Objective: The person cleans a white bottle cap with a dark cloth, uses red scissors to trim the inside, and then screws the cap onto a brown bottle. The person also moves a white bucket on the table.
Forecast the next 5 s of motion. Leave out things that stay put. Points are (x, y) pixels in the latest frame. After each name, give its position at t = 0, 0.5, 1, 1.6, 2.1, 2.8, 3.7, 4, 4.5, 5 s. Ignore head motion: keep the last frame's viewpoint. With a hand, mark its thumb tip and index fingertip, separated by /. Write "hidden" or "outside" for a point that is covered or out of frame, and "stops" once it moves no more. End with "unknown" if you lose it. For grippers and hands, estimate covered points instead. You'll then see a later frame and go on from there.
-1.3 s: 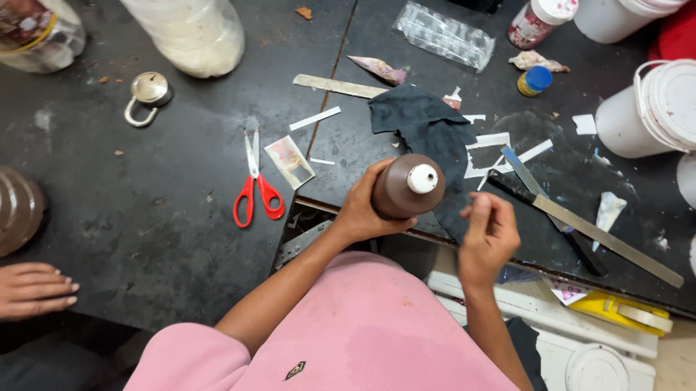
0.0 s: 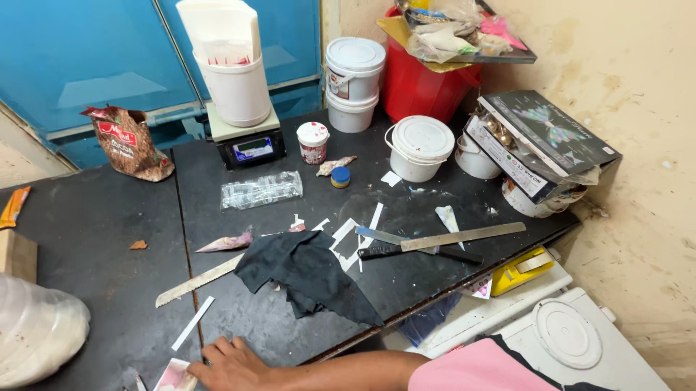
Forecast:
small printed photo card: (176, 378) (242, 297) (473, 4) (410, 214) (419, 207) (418, 206) hidden hidden hidden hidden
right hand: (203, 386)/(188, 366) (264, 293)/(256, 282) (445, 25)/(463, 17) (346, 268)/(339, 284) (423, 210)/(409, 189) (427, 211)/(412, 197) (344, 150)/(341, 130) (333, 176)/(334, 153) (414, 58)/(453, 49) (383, 72)/(403, 63)

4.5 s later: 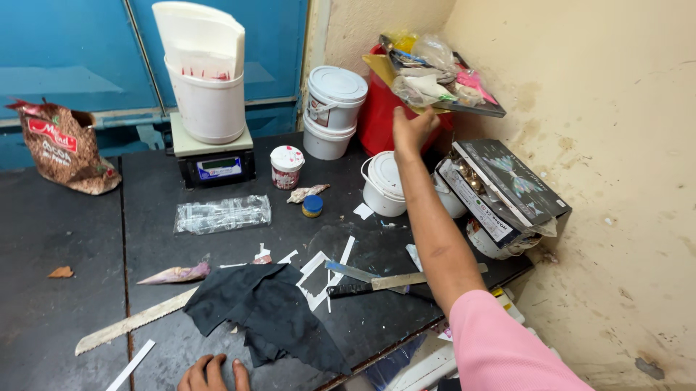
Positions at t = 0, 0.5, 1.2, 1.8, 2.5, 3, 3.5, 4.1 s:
small yellow jar with blue lid: (312, 205) (312, 205) (325, 167) (397, 52) hidden hidden hidden hidden
red-labelled jar with white lid: (286, 167) (286, 167) (286, 167) (286, 167) (263, 181) (224, 324) (246, 357) outside
clear plastic mould tray: (223, 214) (223, 214) (223, 214) (223, 214) (201, 229) (183, 248) stops
left hand: (233, 358)/(219, 354) (235, 363)/(219, 357) (237, 365)/(223, 360) (236, 363)/(220, 358) (232, 365)/(216, 360) (236, 370)/(212, 359) outside/(203, 369) outside
right hand: (397, 98)/(434, 95) (367, 107)/(386, 101) (314, 168)/(329, 152) (325, 106)/(337, 92) (245, 190)/(272, 155) (239, 314)/(226, 285) (264, 352)/(237, 319) (246, 383)/(229, 359)

